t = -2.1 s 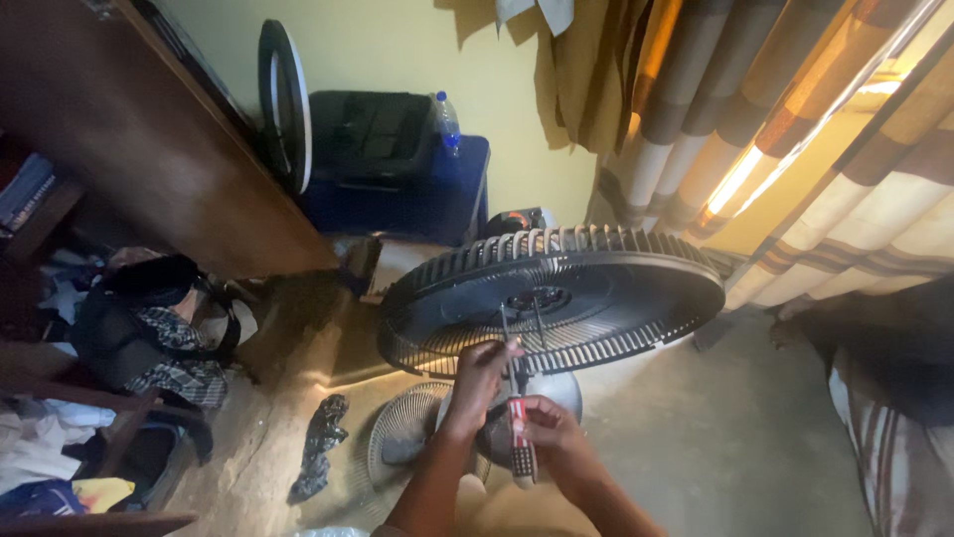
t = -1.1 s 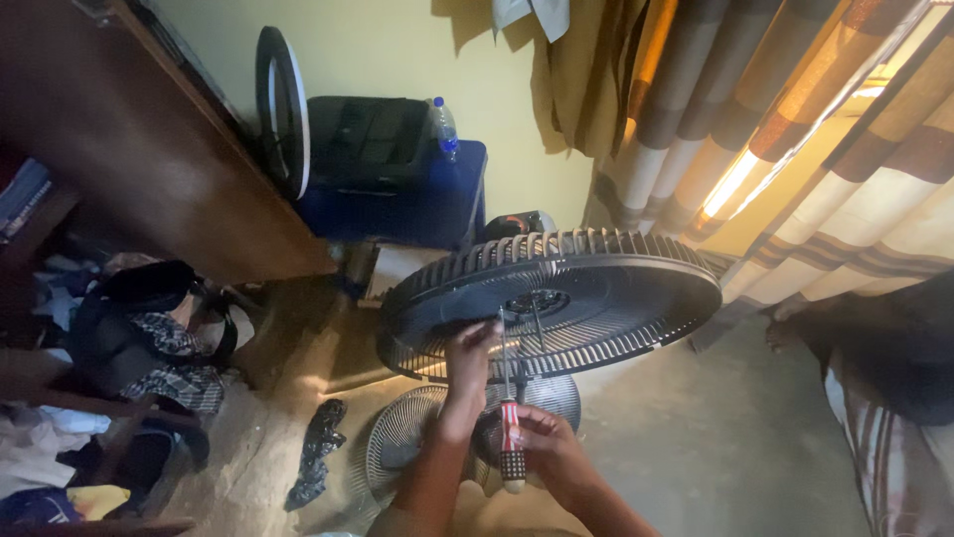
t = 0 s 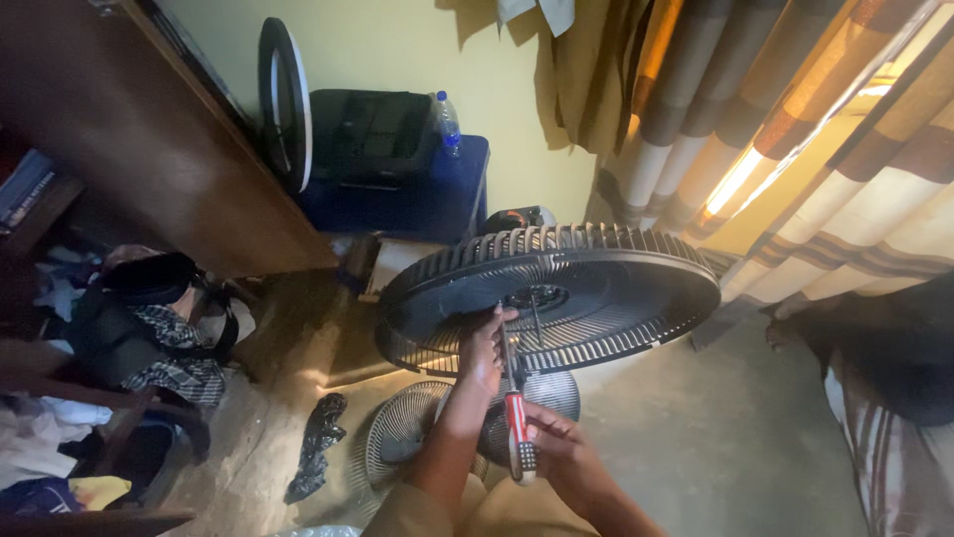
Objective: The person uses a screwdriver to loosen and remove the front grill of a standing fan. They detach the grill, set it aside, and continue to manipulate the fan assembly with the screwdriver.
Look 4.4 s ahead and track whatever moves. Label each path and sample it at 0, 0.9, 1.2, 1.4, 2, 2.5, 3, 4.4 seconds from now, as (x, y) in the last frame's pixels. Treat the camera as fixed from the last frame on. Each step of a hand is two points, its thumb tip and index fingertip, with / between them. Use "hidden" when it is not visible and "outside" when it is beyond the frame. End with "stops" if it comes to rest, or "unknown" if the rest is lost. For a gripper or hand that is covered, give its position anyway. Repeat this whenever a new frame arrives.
red-and-white handled screwdriver: (514, 400) (527, 389) (527, 386) (528, 391) (544, 391) (562, 400) (576, 417) (564, 387)
left hand: (498, 311)/(514, 318) (482, 304)/(490, 307) (482, 303)/(491, 305) (482, 303)/(494, 304) (488, 312)/(493, 308) (496, 317)/(500, 319) (515, 319)/(522, 321) (540, 310)/(544, 310)
right hand: (530, 429)/(512, 407) (547, 407)/(531, 394) (537, 416)/(536, 394) (532, 420)/(534, 395) (550, 422)/(552, 397) (572, 432)/(570, 409) (601, 446)/(575, 430) (578, 414)/(561, 395)

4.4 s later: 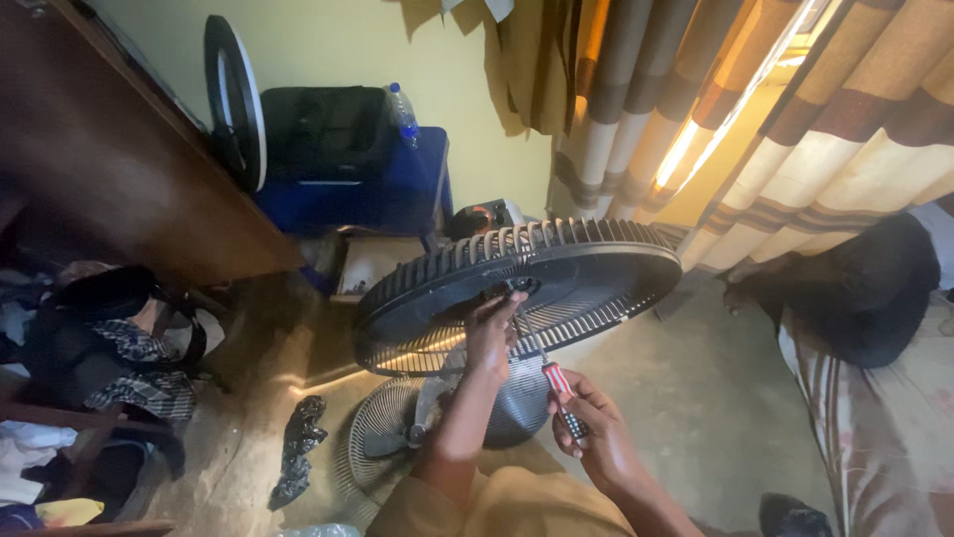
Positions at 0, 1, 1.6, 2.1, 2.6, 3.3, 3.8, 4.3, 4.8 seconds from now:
red-and-white handled screwdriver: (550, 368) (551, 368) (548, 365) (545, 347) (554, 346) (552, 344) (544, 347) (543, 341) (541, 337)
left hand: (520, 297)/(524, 297) (520, 295)/(525, 296) (515, 289)/(526, 295) (502, 289)/(504, 286) (519, 298)/(523, 311) (514, 306)/(526, 333) (526, 299)/(534, 316) (518, 295)/(526, 313) (519, 293)/(523, 308)
right hand: (565, 393)/(547, 377) (560, 398)/(548, 378) (577, 396)/(552, 370) (580, 380)/(555, 357) (579, 369)/(553, 359) (571, 381)/(565, 347) (574, 372)/(549, 362) (570, 361)/(549, 339) (566, 362)/(551, 344)

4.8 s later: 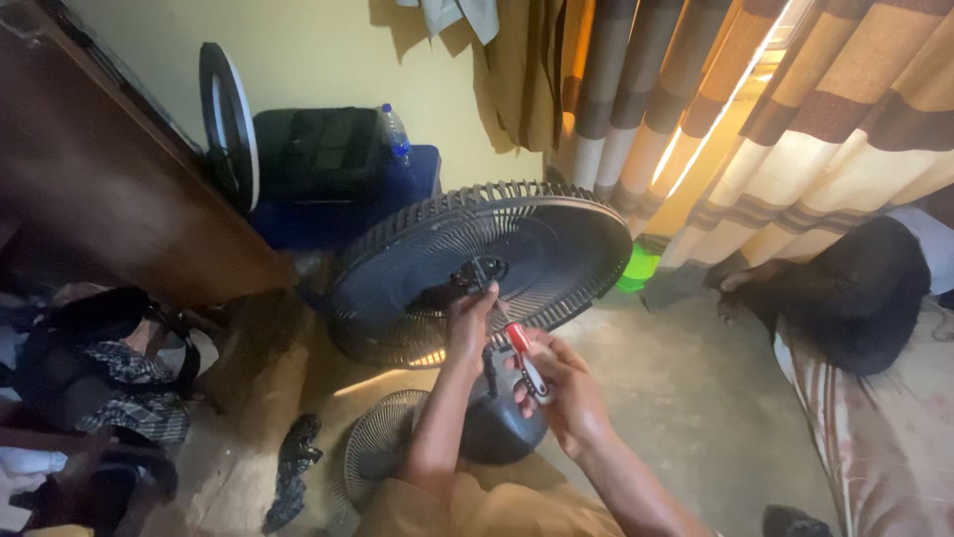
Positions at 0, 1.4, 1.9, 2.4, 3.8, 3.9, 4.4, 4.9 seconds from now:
red-and-white handled screwdriver: (513, 328) (507, 330) (514, 333) (507, 338) (501, 346) (503, 345) (501, 358) (501, 372)
left hand: (496, 291)/(500, 306) (488, 291)/(494, 301) (493, 291)/(501, 303) (492, 291)/(495, 306) (488, 288)/(490, 303) (484, 289)/(489, 307) (483, 300)/(490, 310) (490, 310)/(492, 319)
right hand: (536, 351)/(524, 336) (521, 348)/(523, 330) (516, 358)/(521, 337) (510, 363)/(513, 338) (506, 365)/(508, 350) (524, 356)/(507, 350) (530, 369)/(501, 363) (512, 390)/(495, 381)

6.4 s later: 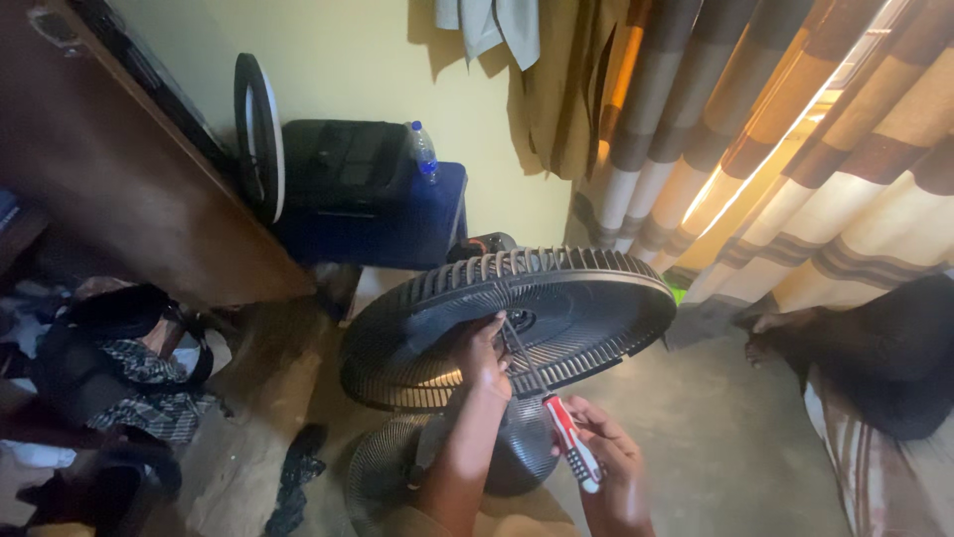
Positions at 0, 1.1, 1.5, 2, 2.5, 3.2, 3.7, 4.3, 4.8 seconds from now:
red-and-white handled screwdriver: (550, 400) (561, 393) (566, 393) (592, 402) (619, 420) (604, 442) (491, 443) (379, 481) (365, 438)
black fan grill with open center: (508, 327) (508, 327) (508, 327) (508, 327) (508, 327) (508, 327) (508, 327) (508, 327) (517, 346)
left hand: (502, 315)/(497, 317) (496, 315)/(499, 318) (498, 313)/(502, 316) (503, 322)/(504, 328) (507, 340)/(506, 351) (534, 420)/(552, 412) (486, 414)/(498, 428) (371, 453)/(385, 447) (368, 413)/(375, 390)
right hand: (588, 438)/(574, 407) (570, 450)/(578, 436) (581, 445)/(588, 443) (625, 449)/(631, 437) (666, 461)/(667, 453) (655, 469)/(646, 455) (551, 438)/(540, 440) (705, 372)/(710, 348) (647, 357)/(647, 309)

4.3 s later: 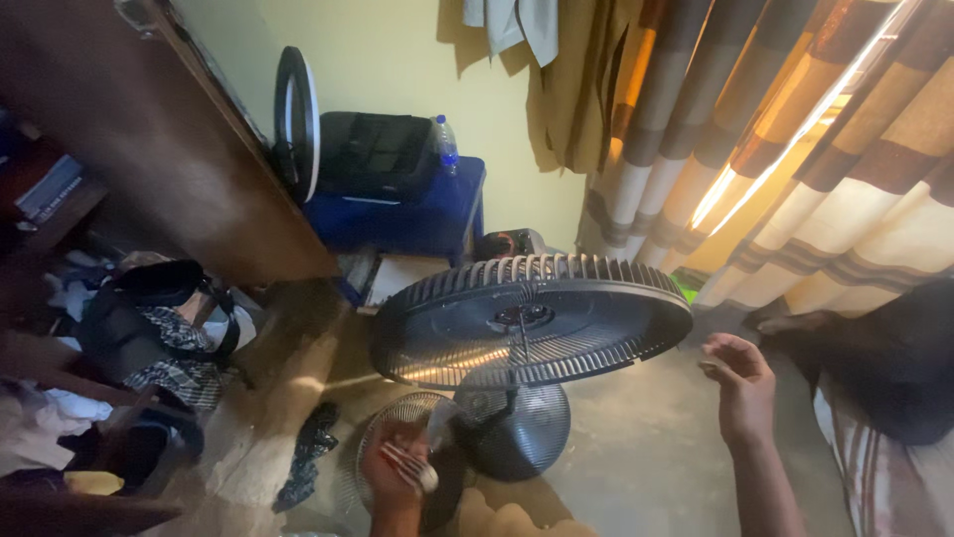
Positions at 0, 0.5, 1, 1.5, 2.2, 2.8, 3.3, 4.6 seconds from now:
red-and-white handled screwdriver: (391, 450) (380, 412) (386, 403) (389, 425) (385, 495) outside outside (391, 448)
black fan grill with open center: (529, 321) (526, 325) (534, 320) (549, 341) (529, 468) (468, 483) (449, 464) (479, 401)
left hand: (385, 424)/(399, 420) (384, 388)/(392, 368) (392, 386)/(395, 370) (401, 409)/(400, 397) (394, 476)/(400, 483) (368, 522)/(381, 514) (354, 504)/(369, 501) (399, 425)/(408, 421)
right hand: (709, 367)/(715, 344) (653, 350)/(656, 304) (649, 341)/(644, 327) (668, 362)/(665, 340) (661, 522)/(657, 507) (599, 491)/(585, 488) (576, 475)/(574, 443) (575, 412)/(579, 395)

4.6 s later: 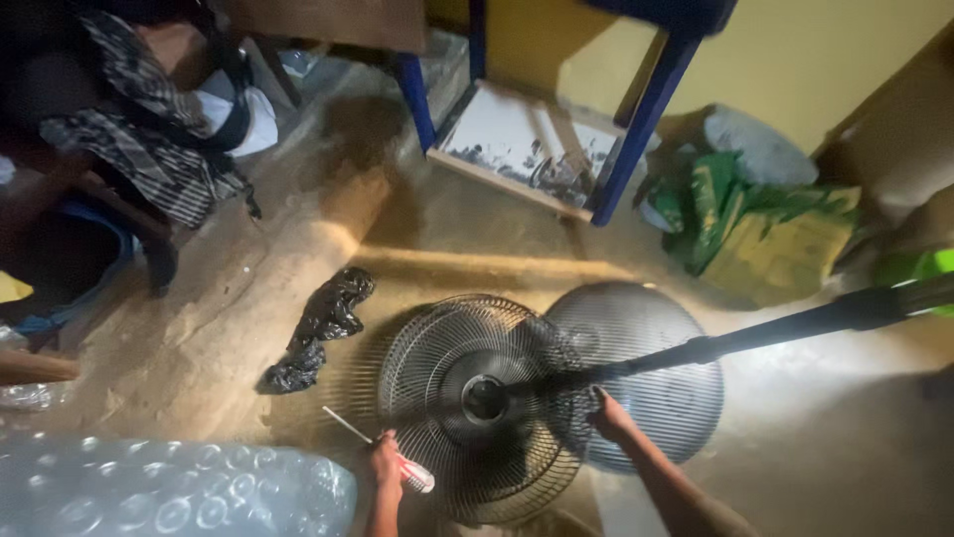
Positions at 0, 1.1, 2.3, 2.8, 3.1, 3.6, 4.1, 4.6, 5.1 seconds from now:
red-and-white handled screwdriver: (388, 452) (539, 459) (600, 422) (598, 408) (595, 407) (599, 406) (598, 401) (597, 401) (588, 398)
black fan grill with open center: (483, 403) (457, 484) stops
left hand: (395, 427)/(404, 422) (547, 444)/(554, 442) (539, 349)/(541, 354) (557, 351)/(568, 360) (552, 351)/(565, 359) (554, 351)/(565, 359) (546, 349)/(554, 362) (552, 350)/(556, 365) (546, 345)/(551, 364)
right hand: (576, 401)/(577, 383) (568, 489)/(556, 478) (615, 446)/(592, 433) (611, 433)/(593, 413) (608, 429)/(590, 411) (612, 428)/(593, 408) (613, 426)/(600, 426) (614, 413)/(588, 411) (605, 415)/(588, 411)

